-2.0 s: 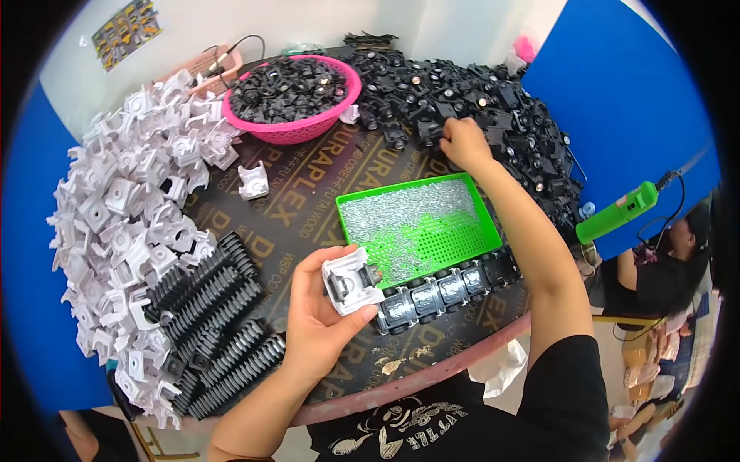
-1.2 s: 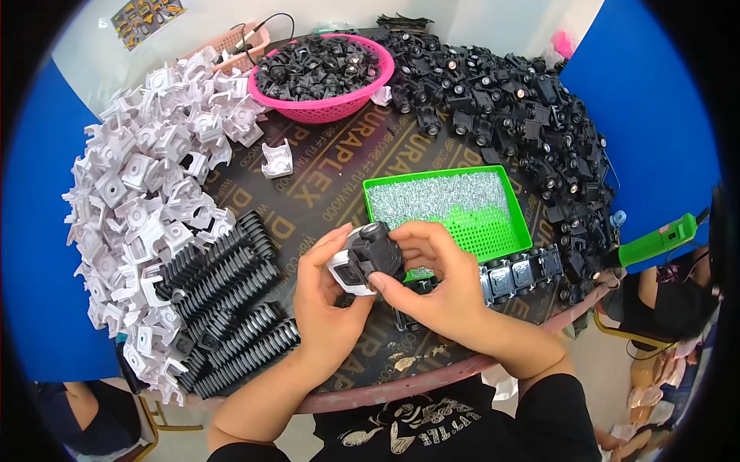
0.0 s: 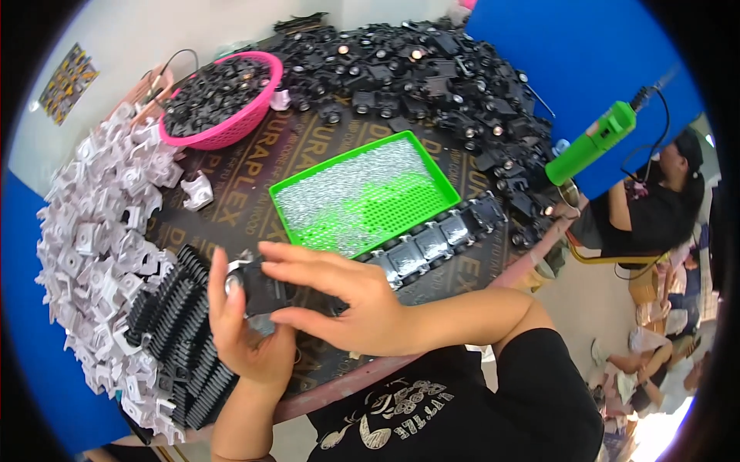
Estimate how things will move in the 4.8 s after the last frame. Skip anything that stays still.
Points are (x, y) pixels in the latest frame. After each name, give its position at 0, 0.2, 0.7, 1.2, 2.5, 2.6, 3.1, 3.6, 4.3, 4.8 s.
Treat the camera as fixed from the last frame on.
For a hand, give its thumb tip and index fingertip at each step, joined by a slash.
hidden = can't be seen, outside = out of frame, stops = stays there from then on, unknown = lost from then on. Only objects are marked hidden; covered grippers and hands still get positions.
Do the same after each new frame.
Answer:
white toy car body: (235, 284) (245, 288) (490, 177) hidden hidden hidden hidden hidden hidden hidden
black wheeled toy chassis: (261, 289) (267, 305) (509, 173) (510, 204) (490, 211) stops
white toy car body: (197, 191) (197, 191) (197, 191) (197, 191) (197, 191) (197, 191) (267, 212) (269, 258) (278, 261) (277, 261)
black toy car insert: hidden hidden (268, 352) hidden (273, 336) (272, 285) (300, 197) (288, 242) (293, 244) (295, 245)
left hand: (291, 298)/(233, 286) (300, 315)/(244, 310) (404, 353)/(410, 308) (341, 327)/(309, 284) (194, 255)/(168, 228) (213, 224)/(178, 180) (284, 241)/(242, 198) (298, 283)/(253, 234) (296, 287)/(266, 240) (300, 288)/(262, 241)
right hand: (283, 320)/(268, 267) (298, 338)/(285, 289) (500, 194)/(516, 196) (512, 199)/(523, 194) (279, 345)/(262, 330) (283, 296)/(267, 275) (310, 217)/(305, 180) (313, 250)/(289, 225) (325, 264)/(299, 242) (324, 260)/(303, 245)

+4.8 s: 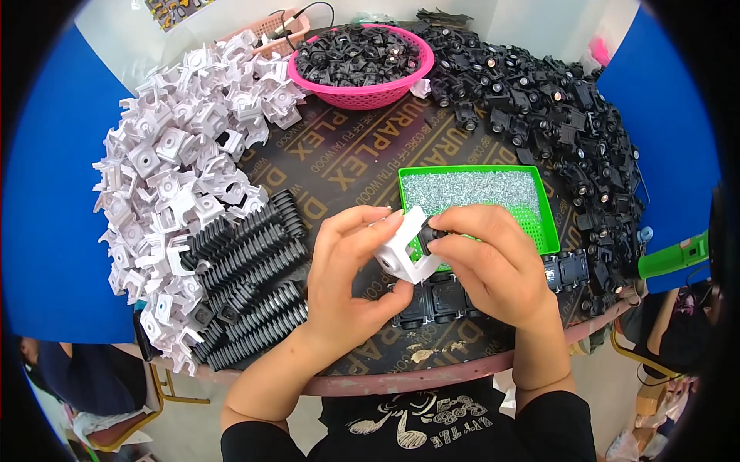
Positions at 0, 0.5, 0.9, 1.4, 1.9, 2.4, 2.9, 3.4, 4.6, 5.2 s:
white toy car body: (406, 246) (408, 258) (175, 224) (201, 228) (408, 289) (398, 292) (474, 364) (473, 380) (395, 260) (383, 252)
black toy car insert: (429, 237) (420, 268) (168, 233) (196, 234) (412, 316) (402, 316) (464, 396) (461, 426) (375, 270) (355, 256)
short stack of black toy windows: hidden hidden hidden hidden (260, 294) (272, 288) (338, 287) hidden hidden hidden
left hand: (403, 277)/(397, 220) (419, 278)/(394, 236) (216, 211)/(167, 201) (258, 232)/(187, 206) (435, 325)/(379, 260) (431, 321)/(375, 261) (472, 381)/(470, 353) (471, 385)/(471, 386) (414, 291)/(390, 213) (399, 287)/(374, 208)
right hand: (446, 261)/(442, 241) (408, 284)/(428, 250) (331, 309)/(313, 292) (271, 294)/(250, 279) (281, 300)/(253, 284) (295, 297)/(269, 276) (347, 300)/(349, 277) (280, 305)/(269, 287) (434, 250)/(433, 215) (438, 254)/(439, 227)

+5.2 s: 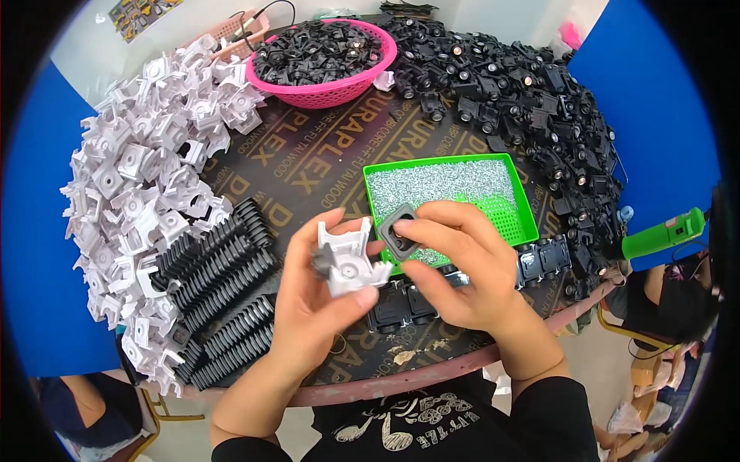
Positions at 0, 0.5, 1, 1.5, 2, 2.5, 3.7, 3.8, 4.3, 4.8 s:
white toy car body: (350, 259) (377, 274) (373, 272) (361, 260) (378, 263) (373, 262) (368, 264) (364, 276) (361, 281) (346, 279)
black toy car insert: (321, 264) (331, 268) (340, 271) (349, 274) (360, 271) (360, 269) hidden hidden hidden hidden
black square toy window: (400, 232) (397, 259) (387, 270) (371, 249) (391, 256) (379, 256) (364, 275) (365, 277) (362, 282) (348, 280)
black wheeled toy chassis: hidden hidden hidden hidden (492, 128) (438, 191) (424, 218) (396, 246) (387, 254) (372, 252)
left hand: (371, 294)/(338, 212) (338, 260)/(398, 254) (335, 257)/(391, 252) (308, 240)/(349, 209) (332, 233)/(380, 217) (400, 295)/(372, 221) (403, 301)/(364, 219) (399, 295)/(363, 222) (395, 296)/(349, 223) (394, 294)/(337, 215)
right hand: (410, 255)/(407, 228) (400, 257)/(402, 236) (393, 272)/(389, 251) (365, 303)/(363, 233) (491, 136)/(494, 118) (452, 236)/(450, 126) (414, 261)/(431, 206) (391, 280)/(408, 227) (381, 292)/(397, 252) (387, 288)/(390, 229)

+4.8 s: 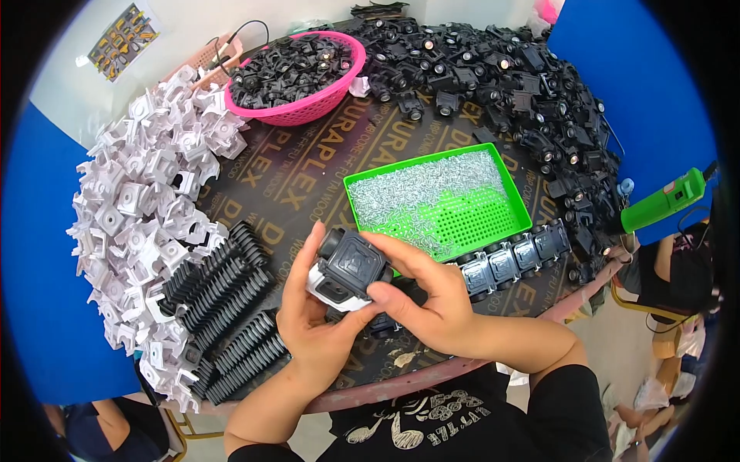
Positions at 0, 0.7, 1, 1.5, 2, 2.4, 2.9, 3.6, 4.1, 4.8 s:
black wheeled toy chassis: (550, 240) (550, 240) (550, 240) (550, 240) (550, 240) (550, 240) (550, 240) (526, 253) stops
white toy car body: (332, 289) (349, 289) (335, 285) (320, 292) (404, 365) (484, 329) hidden hidden hidden hidden
black wheeled toy chassis: (354, 261) (361, 265) (338, 255) (363, 300) (432, 362) (508, 328) (568, 227) (551, 242) stops
row of assembled toy cars: (476, 276) (476, 276) (476, 276) (476, 276) (476, 276) (476, 276) (476, 276) (437, 293) (394, 309) (394, 309)
left hand: (383, 299)/(317, 229) (384, 298)/(329, 237) (377, 296)/(317, 237) (366, 312)/(317, 290) (411, 380)/(402, 320) (470, 372)/(487, 351) (401, 353)/(359, 314) (359, 358)/(321, 325) (269, 377)/(265, 370) (213, 214)/(206, 187)
right hand: (371, 295)/(368, 237) (361, 313)/(365, 233) (352, 330)/(349, 254) (366, 332)/(363, 278) (437, 388)/(447, 343) (497, 350)/(522, 345) (568, 238)/(571, 227) (543, 244)/(555, 232) (420, 353)/(402, 342) (333, 387)/(291, 376)

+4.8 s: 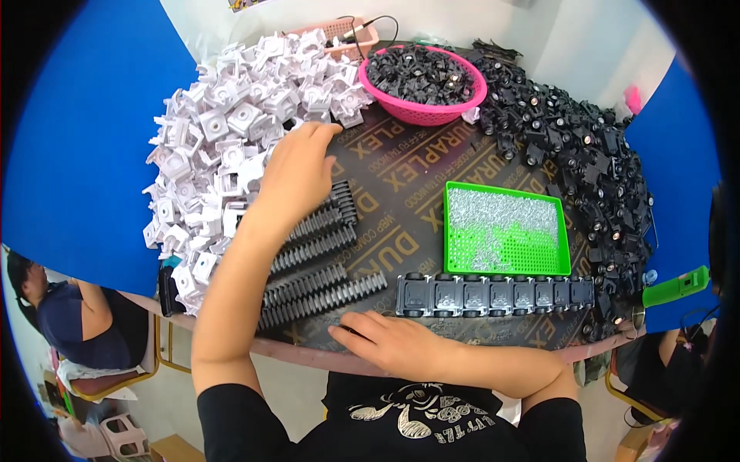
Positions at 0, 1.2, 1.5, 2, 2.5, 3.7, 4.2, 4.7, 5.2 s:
short stack of black toy windows: hidden (356, 200) (356, 200) (356, 200) (356, 200) (356, 200) (374, 212) hidden hidden
white toy car body: hidden (413, 218) (407, 237) (411, 239) (395, 241) (402, 239) (477, 368) (410, 224) (402, 221)
black toy car insert: hidden (448, 218) (437, 221) (443, 227) (420, 243) (414, 228) (413, 227) (412, 227) (404, 220)
left hand: (328, 163)/(331, 138) (423, 221)/(405, 206) (413, 243)/(415, 196) (416, 237)/(420, 211) (396, 235)/(393, 205) (449, 272)/(399, 220) (478, 394)/(488, 333) (431, 245)/(395, 197) (419, 247)/(397, 196)
right hand: (369, 352)/(339, 328) (449, 237)/(464, 206) (440, 237)/(448, 209) (438, 252)/(459, 224) (422, 263)/(435, 241) (446, 231)/(436, 189) (402, 214)/(386, 192) (400, 214)/(396, 212) (437, 199)/(438, 184)

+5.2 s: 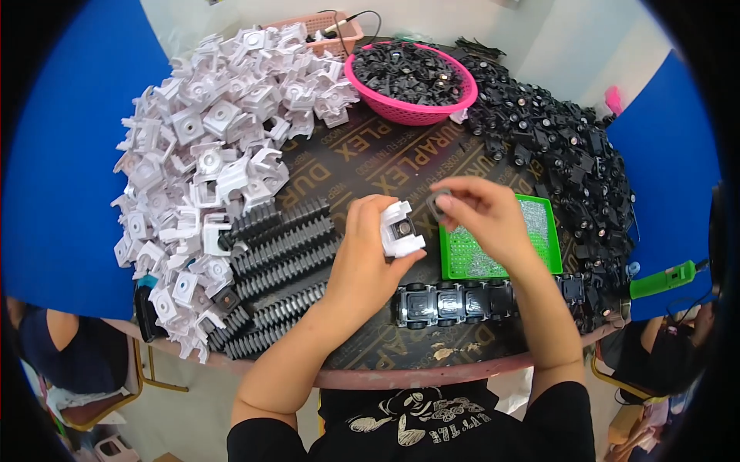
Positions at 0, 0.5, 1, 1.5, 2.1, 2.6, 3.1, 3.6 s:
white toy car body: (400, 230) (426, 263) (428, 266) (422, 255) (437, 255) (412, 256) (430, 269) (428, 274)
black toy car insert: (402, 229) hidden hidden hidden (422, 254) hidden hidden hidden
black square toy window: (438, 204) (451, 250) (453, 255) (434, 251) (448, 256) (411, 258) (431, 270) (427, 275)
black wheeled toy chassis: hidden hidden hidden hidden (582, 206) (440, 249) (459, 268) (457, 273)
left hand: (418, 256)/(396, 203) (436, 281)/(438, 223) (439, 282)/(440, 228) (436, 280)/(421, 226) (453, 291)/(432, 223) (444, 287)/(420, 223) (447, 299)/(439, 237) (446, 304)/(434, 238)
right hand: (437, 206)/(436, 189) (453, 250)/(460, 234) (452, 259)/(461, 243) (433, 293)/(444, 246) (585, 211)/(590, 200) (446, 290)/(459, 253) (457, 301)/(466, 250) (454, 317)/(459, 258)

